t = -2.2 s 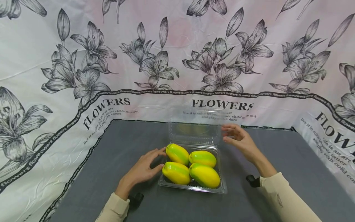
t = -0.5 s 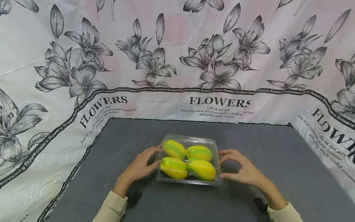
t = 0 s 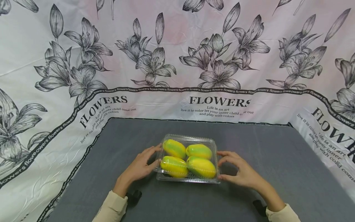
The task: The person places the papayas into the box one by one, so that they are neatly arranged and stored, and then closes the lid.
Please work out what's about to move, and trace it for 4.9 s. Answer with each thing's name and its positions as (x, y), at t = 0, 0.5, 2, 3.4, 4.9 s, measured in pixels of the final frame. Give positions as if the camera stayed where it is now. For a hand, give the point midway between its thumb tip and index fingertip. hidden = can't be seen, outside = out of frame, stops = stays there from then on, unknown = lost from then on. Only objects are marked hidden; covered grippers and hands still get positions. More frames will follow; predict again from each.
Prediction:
left hand: (165, 155) (164, 153) (163, 162) (164, 166) (165, 159)
right hand: (220, 172) (220, 170) (221, 169) (221, 166) (219, 160)

